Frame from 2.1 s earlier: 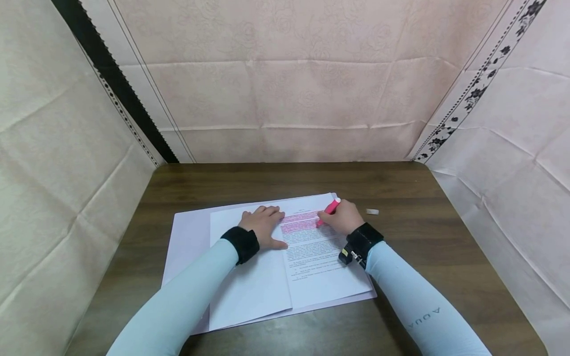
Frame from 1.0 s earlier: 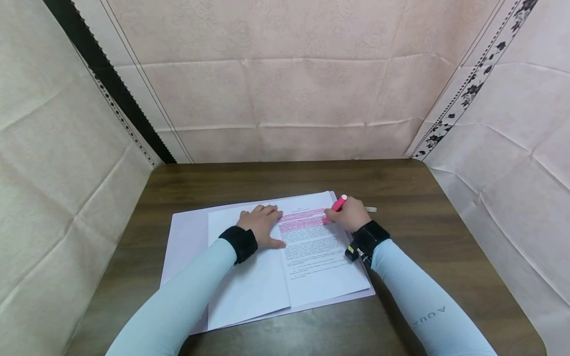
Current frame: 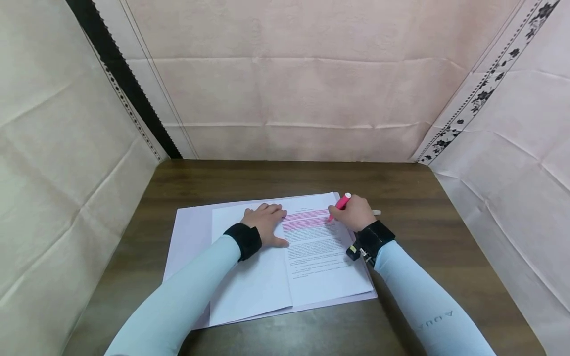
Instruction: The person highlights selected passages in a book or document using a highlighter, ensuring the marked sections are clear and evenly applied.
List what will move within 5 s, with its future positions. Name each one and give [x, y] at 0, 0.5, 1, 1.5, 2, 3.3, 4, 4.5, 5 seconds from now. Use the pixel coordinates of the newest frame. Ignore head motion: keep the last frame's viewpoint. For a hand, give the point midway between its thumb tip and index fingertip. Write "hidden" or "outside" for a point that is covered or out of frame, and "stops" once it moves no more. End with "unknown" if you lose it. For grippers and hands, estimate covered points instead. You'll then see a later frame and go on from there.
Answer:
pink highlighter: [340, 205] [298, 216] [297, 216] [301, 216] [305, 214] [313, 213] [318, 212] [320, 211] [323, 210]
right hand: [330, 214] [290, 221] [290, 223] [294, 222] [298, 220] [306, 220] [311, 219] stops

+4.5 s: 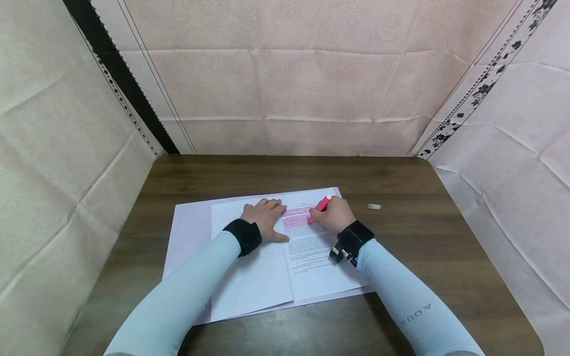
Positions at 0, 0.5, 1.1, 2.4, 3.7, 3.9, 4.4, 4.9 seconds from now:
pink highlighter: [321, 207] [323, 206] [326, 206] [336, 205] [343, 203] [330, 204] [300, 212] [299, 213]
right hand: [313, 216] [315, 216] [318, 214] [328, 213] [334, 212] [319, 212] [291, 217] [291, 219]

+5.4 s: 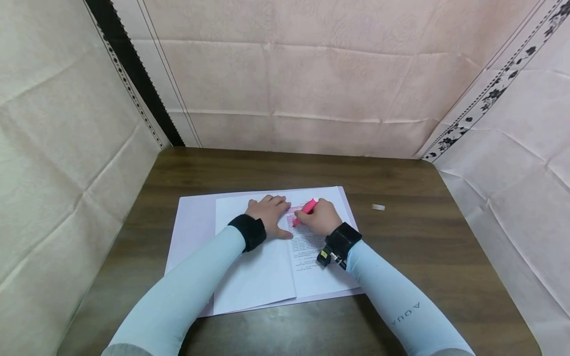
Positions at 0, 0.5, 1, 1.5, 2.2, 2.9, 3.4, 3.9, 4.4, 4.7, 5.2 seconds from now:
pink highlighter: [306, 210] [310, 208] [314, 207] [317, 207] [322, 206] [326, 206] [331, 206] [335, 205] [342, 204] [346, 203] [353, 203]
right hand: [299, 215] [302, 215] [305, 215] [308, 215] [314, 215] [318, 214] [323, 213] [327, 212] [333, 212] [336, 211] [344, 210]

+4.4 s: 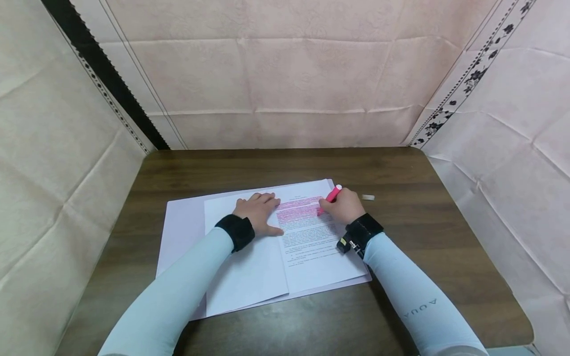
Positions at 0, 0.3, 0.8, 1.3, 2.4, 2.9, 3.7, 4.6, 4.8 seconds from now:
pink highlighter: [330, 198] [334, 197] [341, 195] [342, 195] [291, 189] [289, 191] [291, 191] [297, 189] [299, 188]
left hand: [279, 217] [279, 217] [279, 217] [278, 216] [274, 200] stops
right hand: [322, 206] [325, 205] [332, 204] [333, 203] [281, 193] [280, 197] [285, 195] [290, 194] [292, 194]

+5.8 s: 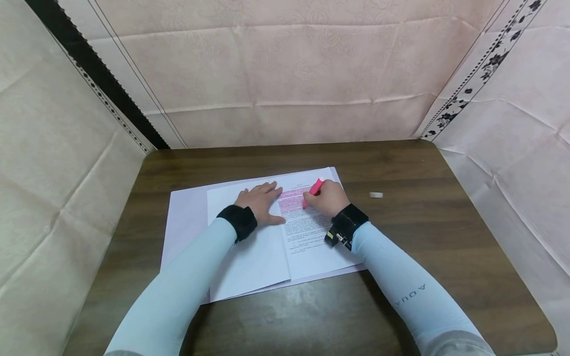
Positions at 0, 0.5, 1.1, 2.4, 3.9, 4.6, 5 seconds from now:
pink highlighter: [313, 191] [317, 190] [322, 188] [333, 186] [342, 184] [296, 197] [295, 198]
right hand: [306, 199] [310, 197] [315, 197] [325, 195] [335, 193] [288, 202] [286, 203]

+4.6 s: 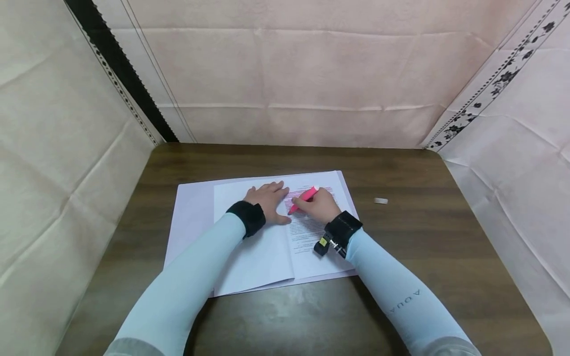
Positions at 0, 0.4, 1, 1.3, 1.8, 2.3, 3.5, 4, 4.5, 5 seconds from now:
pink highlighter: [304, 198] [302, 199] [305, 197] [308, 197] [312, 196] [317, 196] [327, 194] [333, 193] [338, 191] [341, 191]
right hand: [295, 203] [294, 204] [298, 203] [300, 203] [305, 202] [310, 201] [318, 200] [323, 200] [328, 199] [333, 198]

